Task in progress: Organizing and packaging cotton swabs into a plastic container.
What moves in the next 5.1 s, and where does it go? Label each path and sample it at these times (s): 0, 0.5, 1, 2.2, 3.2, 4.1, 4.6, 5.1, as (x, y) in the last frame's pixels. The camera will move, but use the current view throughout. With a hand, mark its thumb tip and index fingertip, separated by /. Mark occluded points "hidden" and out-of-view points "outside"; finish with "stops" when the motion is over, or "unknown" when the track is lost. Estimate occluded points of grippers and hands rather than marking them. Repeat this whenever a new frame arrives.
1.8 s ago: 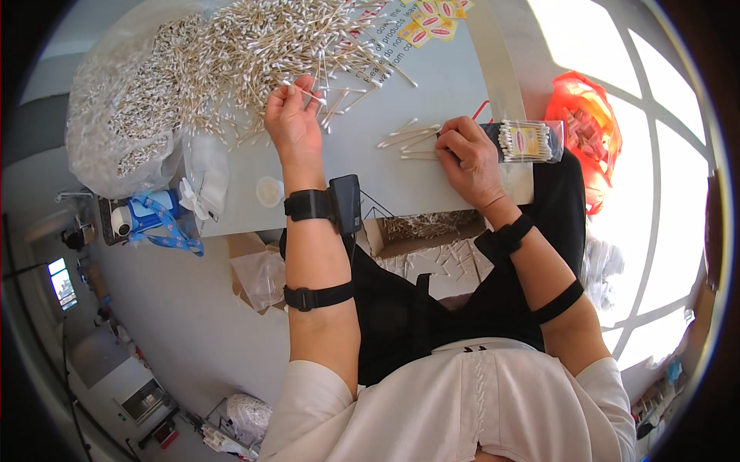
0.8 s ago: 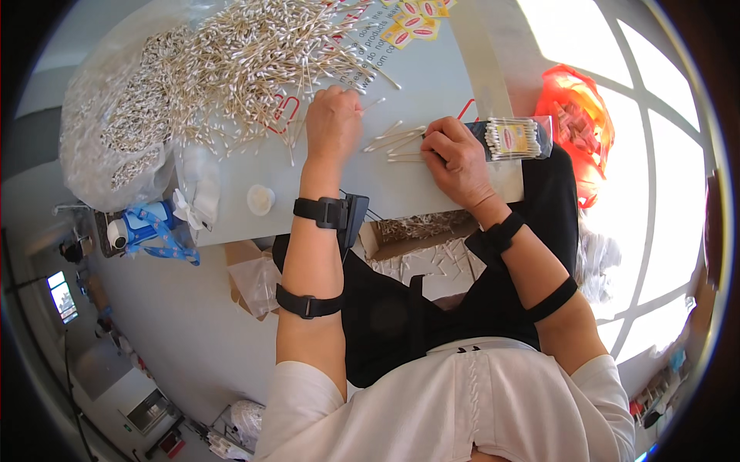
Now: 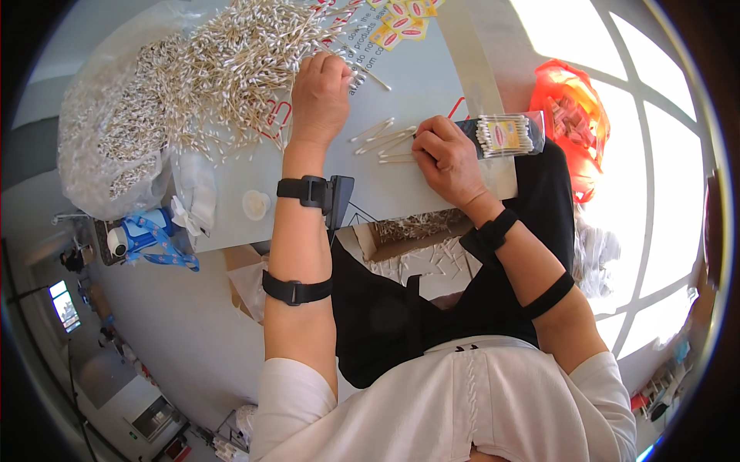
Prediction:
bunch of cotton swabs: (385, 140) (385, 140) (385, 140) (398, 139) (381, 135) (381, 135) (381, 135) (406, 144)
left hand: (353, 81)/(348, 76) (354, 153)/(353, 147) (366, 104)/(362, 102) (381, 145)/(377, 133) (350, 179)/(342, 178) (359, 113)/(355, 106) (332, 125)/(328, 113) (368, 123)/(371, 104)

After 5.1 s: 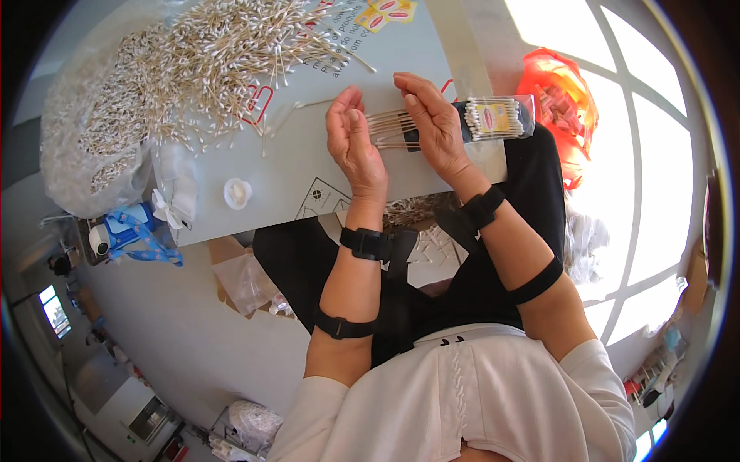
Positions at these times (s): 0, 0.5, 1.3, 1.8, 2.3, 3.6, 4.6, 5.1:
bunch of cotton swabs: (390, 127) (398, 126) (408, 124) (389, 120) (385, 119) (395, 125) (402, 127) (395, 127)
left hand: (350, 107)/(352, 88) (367, 95)/(368, 90) (421, 156)/(391, 103) (388, 142)/(352, 100) (389, 148)/(356, 113) (361, 117)/(351, 97) (385, 106)/(386, 94) (363, 106)/(359, 81)
right hand: (405, 97)/(397, 81) (432, 103)/(426, 90) (435, 110)/(425, 93) (408, 107)/(408, 104) (405, 110)/(411, 106) (426, 94)/(414, 81) (440, 105)/(430, 87) (421, 97)/(414, 77)

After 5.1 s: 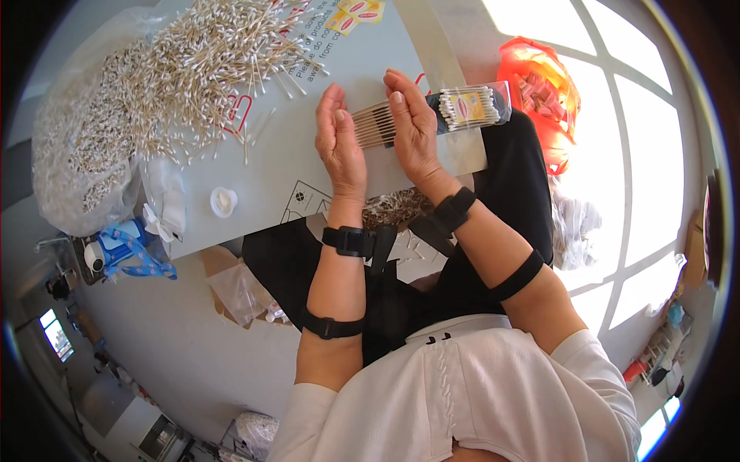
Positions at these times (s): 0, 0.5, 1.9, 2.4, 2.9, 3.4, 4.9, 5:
single cotton swab: hidden hidden hidden hidden (361, 149) (372, 171) (368, 170) (374, 170)
left hand: (339, 106)/(334, 83) (319, 116)/(319, 90) (368, 152)/(322, 124) (357, 151)/(325, 125) (366, 158)/(356, 150) (383, 175)/(371, 170) (354, 170)/(364, 164) (365, 175)/(370, 166)
right hand: (395, 93)/(388, 75) (396, 91)/(389, 74) (380, 115)/(384, 111) (385, 109)/(384, 105) (370, 153)/(372, 148) (376, 163)/(378, 158) (385, 168)/(384, 161) (381, 170)/(383, 162)

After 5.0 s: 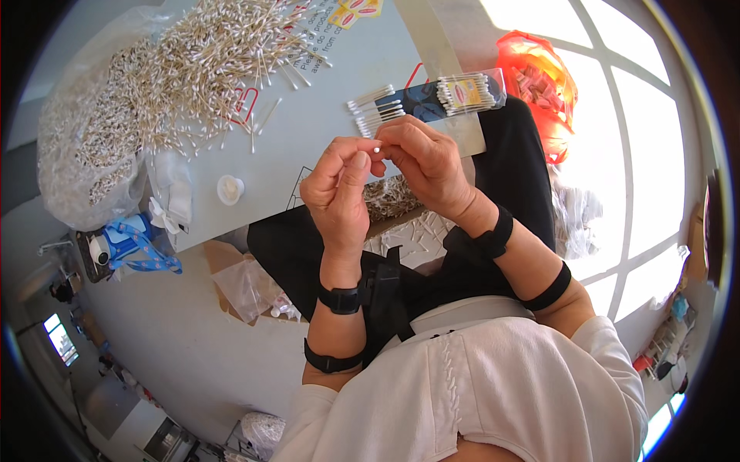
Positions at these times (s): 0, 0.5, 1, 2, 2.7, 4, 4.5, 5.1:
single cotton swab: (377, 150) (388, 158) (383, 133) hidden hidden hidden hidden hidden
left hand: (368, 153)/(373, 146) (392, 163)/(387, 158) (367, 142)/(367, 137) (396, 131)/(373, 91) (383, 127)/(344, 88) (405, 149)/(369, 103) stops
right hand: (383, 152)/(385, 143) (392, 155)/(381, 145) (401, 139)/(403, 135) (421, 113)/(421, 103) (418, 105)/(412, 92) (411, 120)/(408, 112) (408, 118)/(405, 109) (399, 105)/(399, 99)

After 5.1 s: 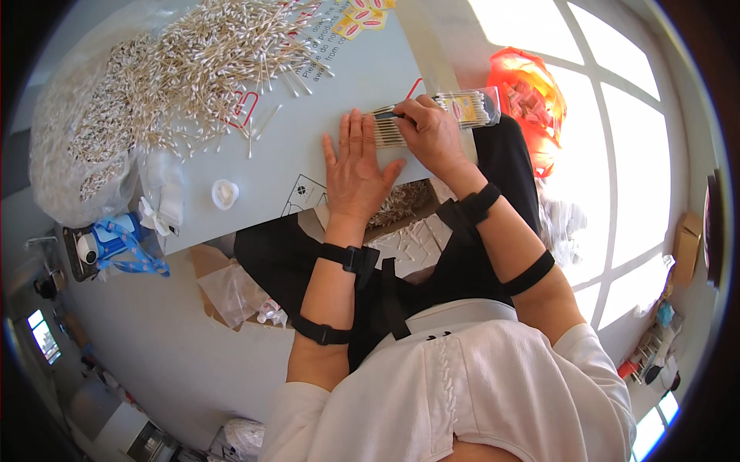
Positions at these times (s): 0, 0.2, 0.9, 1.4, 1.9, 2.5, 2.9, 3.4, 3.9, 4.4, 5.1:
bunch of cotton swabs: (386, 128) (383, 130) (387, 131) (376, 129) (383, 127) (391, 126) (391, 125) (392, 125) (393, 125) (391, 127) (418, 119)
single cotton swab: hidden (370, 104) (357, 87) hidden hidden hidden hidden hidden hidden hidden hidden
left hand: (400, 160)/(366, 116) (398, 162)/(366, 118) (405, 163)/(368, 117) (372, 143)/(332, 110) (351, 109)/(336, 89) (401, 151)/(376, 109) (401, 153)/(376, 109) unknown
right hand: (396, 118)/(396, 112) (369, 101)/(374, 95) (378, 84)/(383, 83) (395, 100)/(395, 93) (396, 105)/(392, 84) (405, 147)/(391, 117) (410, 147)/(394, 119) (405, 174)/(404, 128) (407, 162)/(404, 121) (423, 148)/(413, 110) (449, 128)/(451, 91)

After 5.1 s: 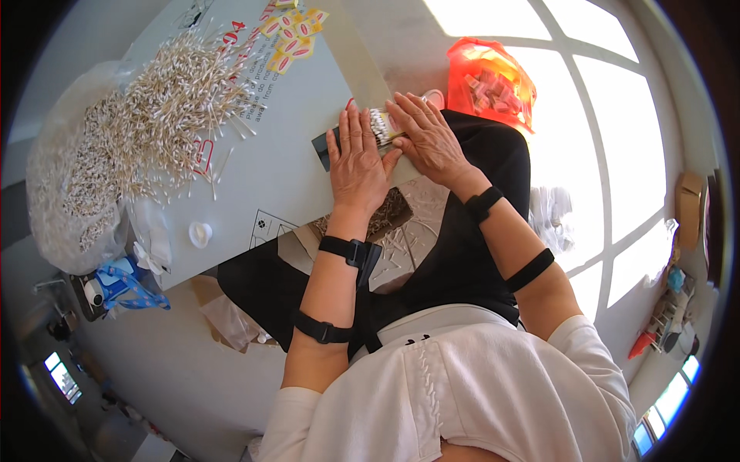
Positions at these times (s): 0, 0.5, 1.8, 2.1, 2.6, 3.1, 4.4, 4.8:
bunch of cotton swabs: (358, 138) (375, 129) hidden hidden hidden hidden hidden hidden
right hand: (394, 140)/(391, 102) (415, 101)/(405, 85) (343, 151)/(341, 144) (345, 153)/(346, 145) (342, 157)/(343, 147) (341, 157)/(340, 145) (328, 187)/(329, 176) (330, 173)/(334, 168)

